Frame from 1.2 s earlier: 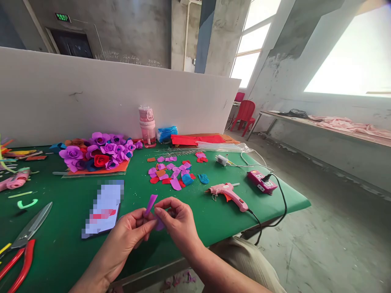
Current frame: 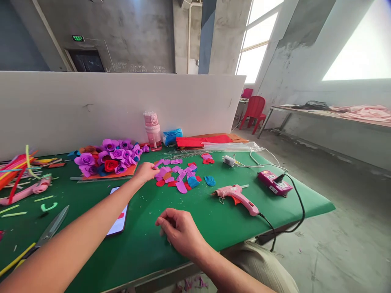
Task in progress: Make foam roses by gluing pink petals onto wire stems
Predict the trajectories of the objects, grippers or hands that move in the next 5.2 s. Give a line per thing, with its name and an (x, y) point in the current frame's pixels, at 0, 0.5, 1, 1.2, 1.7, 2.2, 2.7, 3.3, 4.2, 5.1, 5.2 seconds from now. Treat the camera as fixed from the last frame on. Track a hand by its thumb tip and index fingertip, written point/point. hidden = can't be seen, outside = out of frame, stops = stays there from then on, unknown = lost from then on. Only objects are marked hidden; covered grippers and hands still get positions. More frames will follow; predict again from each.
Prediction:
purple foam rosebud on wire stem: (158, 164) (189, 170) (162, 158) (161, 155) (183, 164) (173, 160) (169, 162) (171, 159) (173, 279) (164, 164) (164, 164)
blue foam petal: (192, 181) (194, 179) (169, 183) stops
left hand: (161, 170)/(159, 173) (191, 174)/(187, 175) (166, 167)/(161, 168) (162, 165)/(160, 166) (179, 172)/(177, 172) (174, 168)/(170, 169) (172, 169)/(164, 172) (173, 168)/(169, 170) outside (158, 174)/(160, 172) (158, 174)/(159, 173)
right hand: (159, 220)/(157, 229) (159, 209)/(154, 218) (155, 218)/(151, 225) (156, 219)/(152, 225) (155, 224)/(153, 231) (162, 226)/(160, 233) (173, 202)/(169, 209) (168, 210)/(165, 216) (214, 171)/(207, 175) (204, 176)/(199, 183) (203, 177)/(198, 183)

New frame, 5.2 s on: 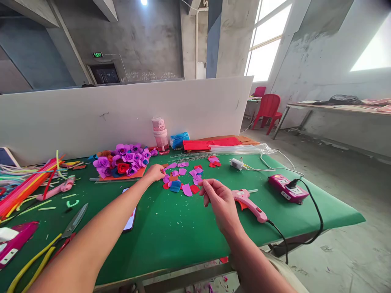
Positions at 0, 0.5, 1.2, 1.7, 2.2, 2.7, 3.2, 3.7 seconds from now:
purple foam rosebud on wire stem: (170, 167) (171, 193) (168, 192) (176, 196) (177, 198) (174, 200) (176, 199) (175, 203)
pink-purple foam petal: (166, 177) (174, 206) (180, 197) (183, 193) (180, 196) (177, 196) (181, 196) (176, 201)
left hand: (164, 176)/(165, 175) (172, 203)/(170, 207) (171, 205)/(171, 203) (173, 205)/(176, 208) (181, 209)/(181, 215) (177, 210)/(180, 213) (180, 212)/(180, 214) (180, 215)/(180, 214)
right hand: (204, 180)/(199, 186) (174, 204)/(174, 203) (178, 198)/(182, 202) (186, 193)/(185, 196) (181, 198)/(177, 200) (178, 204)/(173, 205) (183, 200)/(180, 202) (178, 206)/(173, 206)

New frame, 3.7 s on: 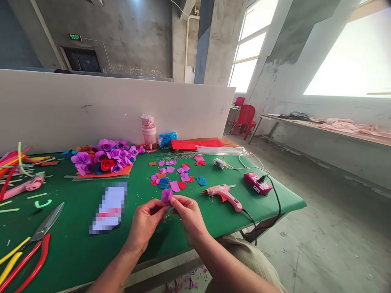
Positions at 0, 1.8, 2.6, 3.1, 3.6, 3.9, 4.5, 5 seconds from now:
purple foam rosebud on wire stem: (166, 196) (149, 188) (156, 192) (161, 196) (163, 197) stops
pink hot glue gun: (224, 194) (225, 194) (214, 186) (188, 207) (183, 211) (182, 212) (183, 212) (185, 210)
pink-purple foam petal: (168, 195) (166, 209) (162, 217) (161, 222) stops
left hand: (171, 207)/(170, 207) (167, 205)/(164, 205) (163, 212)/(161, 215) (159, 218)/(160, 221) stops
right hand: (170, 198)/(164, 199) (224, 186)/(228, 194) (209, 193)/(212, 198) (184, 220)/(185, 225) (180, 222)/(181, 228) (179, 223)/(179, 228) (180, 223)/(180, 227) (183, 220)/(180, 222)

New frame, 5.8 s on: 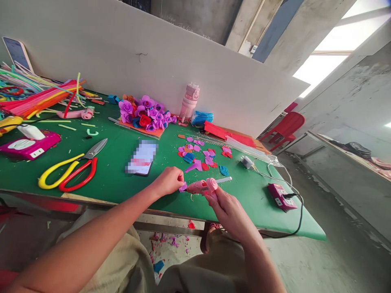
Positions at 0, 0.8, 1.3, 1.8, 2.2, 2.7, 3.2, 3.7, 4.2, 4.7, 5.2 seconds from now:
pink hot glue gun: (204, 187) (211, 186) (206, 187) (208, 186) (209, 185) (207, 185) (203, 187) (205, 187) (215, 185) (229, 181) (253, 188)
pink-purple foam petal: (183, 187) (182, 188) (182, 187) (183, 187) (183, 187) (182, 188) (182, 188) (183, 187) (183, 187) (186, 185) (194, 190)
left hand: (181, 184)/(182, 187) (180, 183)/(182, 187) (181, 184)/(182, 187) (182, 183)/(182, 187) (182, 183)/(182, 187) (181, 183)/(182, 187) (181, 183)/(182, 187) (181, 184)/(182, 187) (181, 183)/(182, 187) (187, 180)/(185, 183) (199, 185)/(191, 185)
right hand: (210, 194)/(205, 199) (215, 192)/(218, 203) (209, 193)/(208, 200) (211, 191)/(208, 196) (212, 192)/(213, 202) (209, 193)/(211, 201) (206, 194)/(207, 202) (207, 194)/(208, 202) (216, 191)/(217, 201) (233, 182)/(228, 192) (252, 186)/(252, 197)

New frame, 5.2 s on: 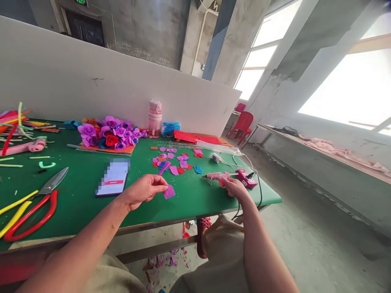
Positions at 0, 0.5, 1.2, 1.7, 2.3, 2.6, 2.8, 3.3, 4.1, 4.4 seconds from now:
purple foam rosebud on wire stem: (164, 168) (168, 192) (166, 186) (182, 189) (186, 194) (187, 197) (188, 198) stops
pink-purple foam petal: (169, 192) (166, 221) (188, 193) (197, 190) (194, 193) (192, 196) (193, 198) (194, 199) stops
left hand: (172, 186)/(167, 189) (171, 216)/(166, 219) (169, 198)/(164, 207) (181, 203)/(180, 202) (186, 208)/(182, 210) (188, 209)/(184, 210) (189, 211)/(185, 211) stops
right hand: (221, 177)/(223, 186) (182, 208)/(170, 213) (193, 193)/(183, 194) (202, 190)/(193, 191) (199, 193)/(189, 196) (198, 195)/(187, 199) (200, 195)/(188, 199) (200, 197)/(188, 202) stops

